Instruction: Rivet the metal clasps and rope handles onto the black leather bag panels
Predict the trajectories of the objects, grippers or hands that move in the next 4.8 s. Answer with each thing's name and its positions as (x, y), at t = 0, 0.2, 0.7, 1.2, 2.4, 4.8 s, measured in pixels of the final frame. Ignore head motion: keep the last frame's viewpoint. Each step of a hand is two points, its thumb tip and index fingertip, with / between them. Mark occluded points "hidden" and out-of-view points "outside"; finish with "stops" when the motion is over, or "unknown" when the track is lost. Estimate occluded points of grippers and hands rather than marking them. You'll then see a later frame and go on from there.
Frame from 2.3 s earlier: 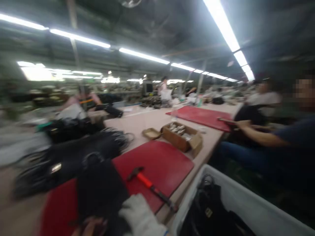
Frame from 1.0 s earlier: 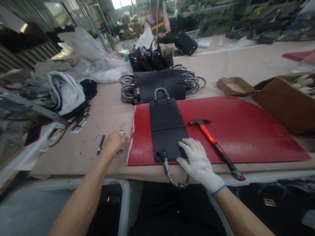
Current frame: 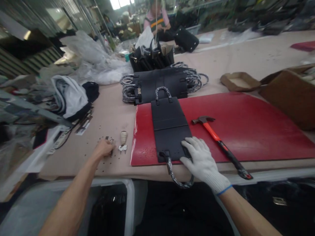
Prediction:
claw hammer with orange and black handle: (213, 133) (213, 133) (213, 133) (213, 133) (212, 137) (240, 123)
thin metal hole punch: (112, 145) (111, 137) (165, 142) (166, 144) (173, 143) (175, 143)
left hand: (115, 146)/(112, 148) (117, 136)/(115, 139) (172, 141)/(169, 142) (172, 144)/(172, 144) (174, 147)/(178, 149) (180, 145)/(181, 149)
right hand: (183, 156)/(182, 143) (183, 156)/(182, 143) (183, 157)/(183, 143) (183, 157)/(183, 143) (211, 145)/(207, 145) (194, 151)/(189, 142)

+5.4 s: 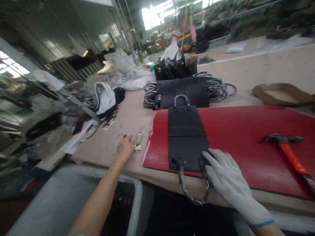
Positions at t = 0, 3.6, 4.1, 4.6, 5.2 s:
black leather bag panel with rope handles: (182, 92) (182, 92) (179, 94) (176, 96) (191, 137)
right hand: (209, 165)/(204, 154) (206, 156)/(206, 150) (279, 156)/(267, 146) (199, 160)/(201, 145) (202, 159)/(202, 146)

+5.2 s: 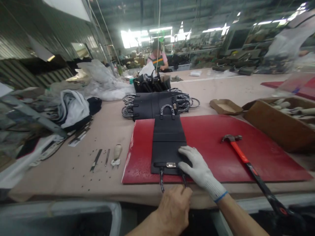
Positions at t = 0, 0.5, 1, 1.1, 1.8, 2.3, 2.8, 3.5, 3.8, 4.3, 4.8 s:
punch wrapped in white tape: (117, 153) (117, 153) (117, 153) (117, 153) (116, 153) (133, 157) (136, 160) (148, 165) (148, 166) stops
left hand: (183, 202)/(190, 198) (195, 199)/(193, 194) (192, 199)/(189, 199) (160, 173)/(161, 177) (120, 154)/(115, 158) (138, 157)/(136, 154) (146, 161)/(144, 157) (157, 165)/(155, 161) stops
right hand: (180, 162)/(179, 150) (180, 168)/(175, 150) (180, 167)/(176, 150) (179, 168)/(176, 150) (178, 175)/(175, 152) unknown

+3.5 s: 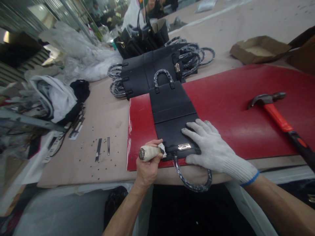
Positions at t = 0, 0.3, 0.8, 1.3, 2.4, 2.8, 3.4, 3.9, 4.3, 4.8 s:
claw hammer with orange and black handle: (279, 118) (279, 118) (279, 118) (279, 118) (279, 118) (279, 122) outside (250, 112) outside (246, 126)
punch wrapped in white tape: (151, 153) (151, 154) (151, 155) (151, 155) (160, 146) (162, 145) (165, 139) (165, 139) (165, 138) (164, 144)
left hand: (162, 152)/(158, 147) (162, 153)/(158, 149) (162, 154)/(158, 150) (161, 152)/(157, 149) (165, 150)/(168, 143) (168, 150)/(169, 143) (169, 148)/(171, 144) (169, 148)/(170, 145) stops
right hand: (186, 156)/(183, 129) (187, 157)/(184, 130) (187, 154)/(183, 130) (188, 154)/(183, 130) (192, 151)/(186, 132) (299, 140)/(303, 131) outside/(310, 135) (270, 188)/(243, 173) (289, 196)/(246, 171) (271, 142)/(268, 141)

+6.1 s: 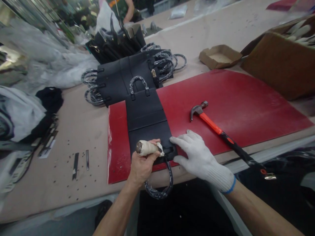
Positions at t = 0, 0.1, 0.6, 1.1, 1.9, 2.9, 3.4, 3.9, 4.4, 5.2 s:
punch wrapped in white tape: (148, 148) (151, 151) (151, 154) (153, 155) (153, 154) (155, 157) (154, 159) (156, 154) (162, 148) (157, 155)
left hand: (160, 150)/(157, 146) (162, 152)/(158, 147) (163, 153)/(160, 148) (165, 154)/(162, 148) (166, 154)/(162, 147) (165, 155)/(163, 149) (165, 157)/(163, 150) (165, 153)/(164, 147) (167, 151)/(169, 146) (166, 154)/(165, 147)
right hand: (176, 156)/(170, 140) (176, 154)/(171, 138) (177, 152)/(171, 139) (177, 152)/(171, 139) (177, 151)/(171, 139) (178, 151)/(171, 139) (178, 150)/(172, 138) (177, 150)/(171, 139) (181, 149)/(175, 138) (218, 137)/(219, 131)

